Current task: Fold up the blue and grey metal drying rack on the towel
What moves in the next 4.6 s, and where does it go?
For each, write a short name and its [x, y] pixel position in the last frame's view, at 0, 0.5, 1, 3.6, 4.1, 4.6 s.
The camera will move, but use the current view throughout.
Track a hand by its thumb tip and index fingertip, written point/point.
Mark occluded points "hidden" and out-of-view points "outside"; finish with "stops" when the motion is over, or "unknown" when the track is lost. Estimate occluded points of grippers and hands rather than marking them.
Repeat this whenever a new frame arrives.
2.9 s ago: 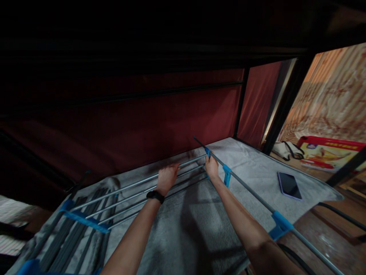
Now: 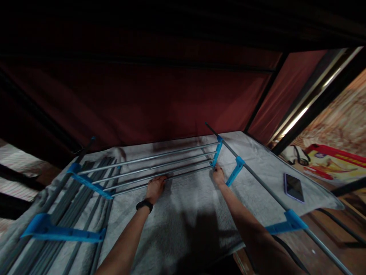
left hand: [164, 182]/[167, 179] [163, 182]/[167, 178] [164, 181]/[167, 179] [107, 191]/[93, 186] [108, 191]/[89, 184] [104, 189]/[83, 182]

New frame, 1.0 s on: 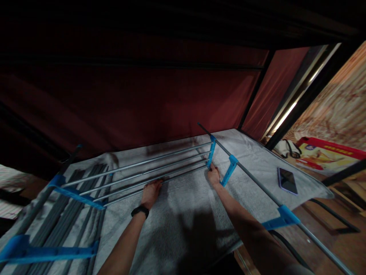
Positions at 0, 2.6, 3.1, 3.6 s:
left hand: [159, 185]/[162, 182] [98, 201]/[82, 196] [99, 201]/[77, 196] [94, 199]/[71, 193]

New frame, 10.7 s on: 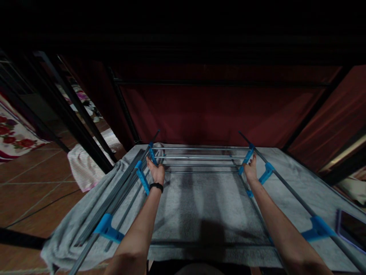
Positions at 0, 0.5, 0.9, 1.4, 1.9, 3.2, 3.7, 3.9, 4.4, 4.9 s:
grey metal rod: hidden hidden hidden hidden hidden hidden hidden [127, 146] [175, 156] [202, 173]
left hand: [161, 165]/[148, 158] [174, 193]/[174, 187] [176, 200]/[175, 192] [179, 200]/[176, 192] [187, 169]/[190, 164] unknown
right hand: [243, 164]/[253, 156] [232, 196]/[231, 190] [231, 203]/[230, 194] [230, 205]/[229, 196] [230, 205]/[229, 194] [228, 203]/[230, 194] [228, 203]/[228, 194] [228, 203]/[227, 194] [228, 200]/[228, 192] [227, 199]/[228, 191]

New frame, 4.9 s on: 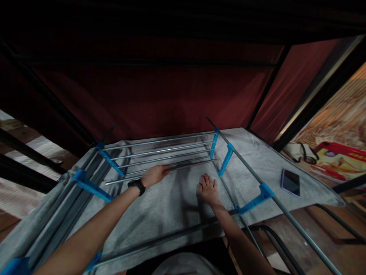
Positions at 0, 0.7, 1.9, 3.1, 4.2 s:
grey metal rod: [169, 167] [166, 192] [169, 195] stops
left hand: [167, 172]/[170, 171] [166, 196]/[169, 191] [141, 184]/[143, 181] [126, 178]/[124, 179] [127, 178]/[125, 178]
right hand: [200, 185]/[201, 177] [200, 186]/[202, 178] [196, 177]/[191, 173] [175, 167]/[173, 167] [174, 167]/[172, 167]

